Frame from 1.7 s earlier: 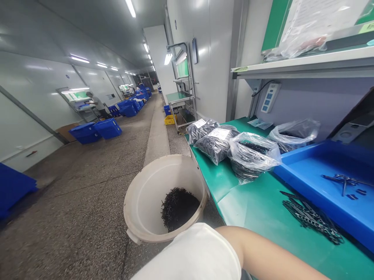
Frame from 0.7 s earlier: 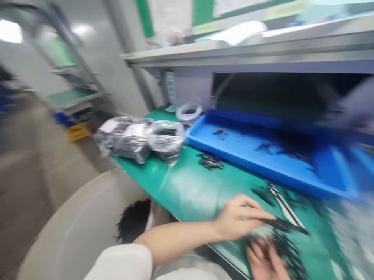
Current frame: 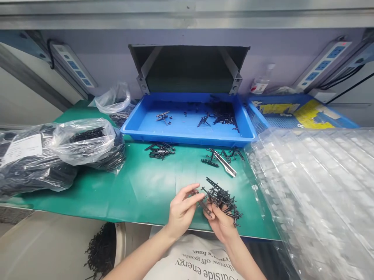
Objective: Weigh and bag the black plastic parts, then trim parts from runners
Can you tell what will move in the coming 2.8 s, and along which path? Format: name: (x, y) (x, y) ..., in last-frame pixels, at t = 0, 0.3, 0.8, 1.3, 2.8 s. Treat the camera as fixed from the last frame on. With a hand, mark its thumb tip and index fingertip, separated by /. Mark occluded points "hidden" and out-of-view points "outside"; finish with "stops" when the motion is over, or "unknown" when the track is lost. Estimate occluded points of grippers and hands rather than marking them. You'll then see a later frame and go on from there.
bunch of black plastic runners: (222, 200) (224, 205) (228, 206) (223, 209) hidden
handful of trimmed black plastic parts: (202, 204) (197, 208) (200, 212) (192, 202) (195, 199)
black plastic runner with parts: (210, 161) (210, 161) (210, 161) (210, 161) (206, 196)
left hand: (194, 199)/(202, 193) (193, 197)/(197, 203) (202, 204)/(197, 207) (202, 204)/(194, 204) (205, 199)/(202, 202)
right hand: (211, 204)/(210, 204) (212, 205)/(211, 210) (215, 204)/(213, 211) (213, 210)/(209, 217) unknown

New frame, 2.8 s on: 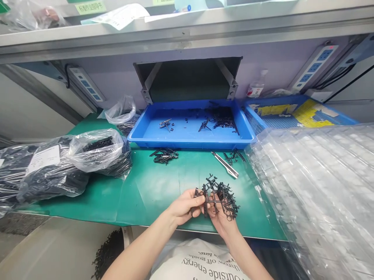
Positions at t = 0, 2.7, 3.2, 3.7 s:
handful of trimmed black plastic parts: (199, 200) (163, 155) hidden hidden
pile of black runners with parts: (221, 119) (221, 119) (221, 119) (213, 121)
left hand: (208, 198)/(206, 203) (173, 159)/(167, 150) (176, 160)/(175, 154) (170, 156)/(171, 152)

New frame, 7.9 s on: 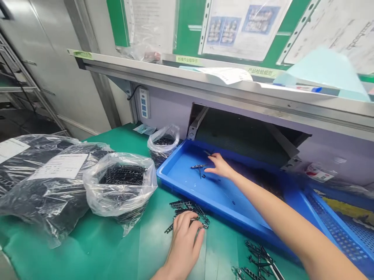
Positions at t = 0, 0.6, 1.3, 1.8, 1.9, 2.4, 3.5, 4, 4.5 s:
black plastic runner with parts: (199, 168) (223, 212) outside outside outside outside hidden hidden hidden
left hand: (198, 229)/(202, 230) (196, 221)/(199, 223) outside outside outside outside outside outside outside
right hand: (207, 169)/(207, 159) (231, 215)/(227, 216) unknown

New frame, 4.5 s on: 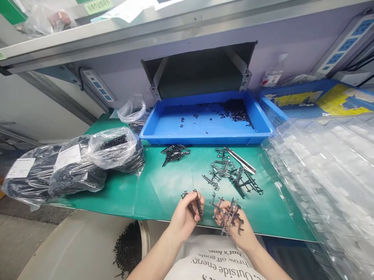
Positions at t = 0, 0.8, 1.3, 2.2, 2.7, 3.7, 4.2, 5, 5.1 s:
bunch of black plastic runners: (234, 217) (237, 215) (264, 221) (232, 219) (238, 209) (245, 213) (255, 224) (248, 205) (247, 208)
handful of trimmed black plastic parts: (193, 204) (196, 190) (203, 183) (196, 208) (197, 205) (176, 151) (176, 154) hidden hidden
left hand: (198, 193)/(197, 199) (210, 192)/(206, 194) (206, 181)/(207, 179) (208, 206)/(203, 212) (202, 196)/(204, 196) (176, 148)/(176, 147) (227, 169)/(223, 166) (209, 200)/(225, 201) (212, 205)/(228, 206)

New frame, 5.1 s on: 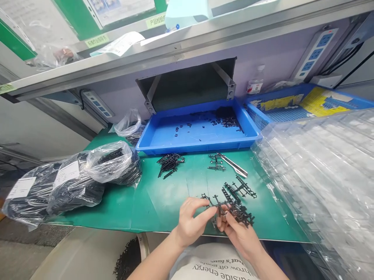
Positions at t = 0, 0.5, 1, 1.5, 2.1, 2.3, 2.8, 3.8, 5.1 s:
pile of black runners with parts: (241, 189) (241, 189) (241, 189) (241, 189) (246, 194) (231, 197) (238, 218) hidden hidden
bunch of black plastic runners: (238, 212) (233, 213) (233, 213) (233, 216) (275, 243) (287, 227) (248, 212) (248, 207) (183, 191)
handful of trimmed black plastic parts: hidden (204, 213) (195, 200) (203, 209) (206, 207) (208, 206) (211, 204) (210, 207) hidden
left hand: (203, 211)/(217, 211) (204, 203)/(206, 212) (202, 200)/(197, 205) (214, 213)/(209, 217) (234, 186)/(248, 188) (222, 188)/(228, 190) (231, 216)/(219, 212) (218, 203)/(215, 206) unknown
right hand: (226, 211)/(219, 210) (220, 213)/(216, 215) (226, 212)/(223, 221) (224, 214)/(224, 226) (266, 247)/(258, 259) (281, 227)/(271, 239) (237, 207)/(231, 207) (235, 207)/(235, 203) (158, 210)/(152, 206)

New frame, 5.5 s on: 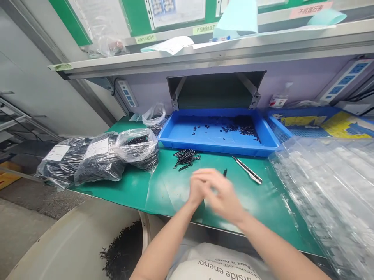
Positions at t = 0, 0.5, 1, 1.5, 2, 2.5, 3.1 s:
handful of trimmed black plastic parts: hidden (205, 192) (212, 194) (208, 193) (212, 193) (210, 187) (190, 155)
black plastic runner with parts: (224, 175) (230, 199) (236, 197) (241, 199) (234, 199) (248, 195) (245, 192)
left hand: (211, 177)/(212, 175) (218, 188)/(212, 191) (224, 188)/(217, 193) (214, 182)/(210, 187) (225, 186)/(221, 189) (223, 184)/(216, 188) (190, 153)/(191, 149)
right hand: (202, 187)/(193, 182) (225, 199)/(218, 200) (231, 199)/(223, 200) (241, 198)/(230, 193) (237, 201)/(227, 201) (241, 199)/(232, 201) (242, 197)/(233, 198)

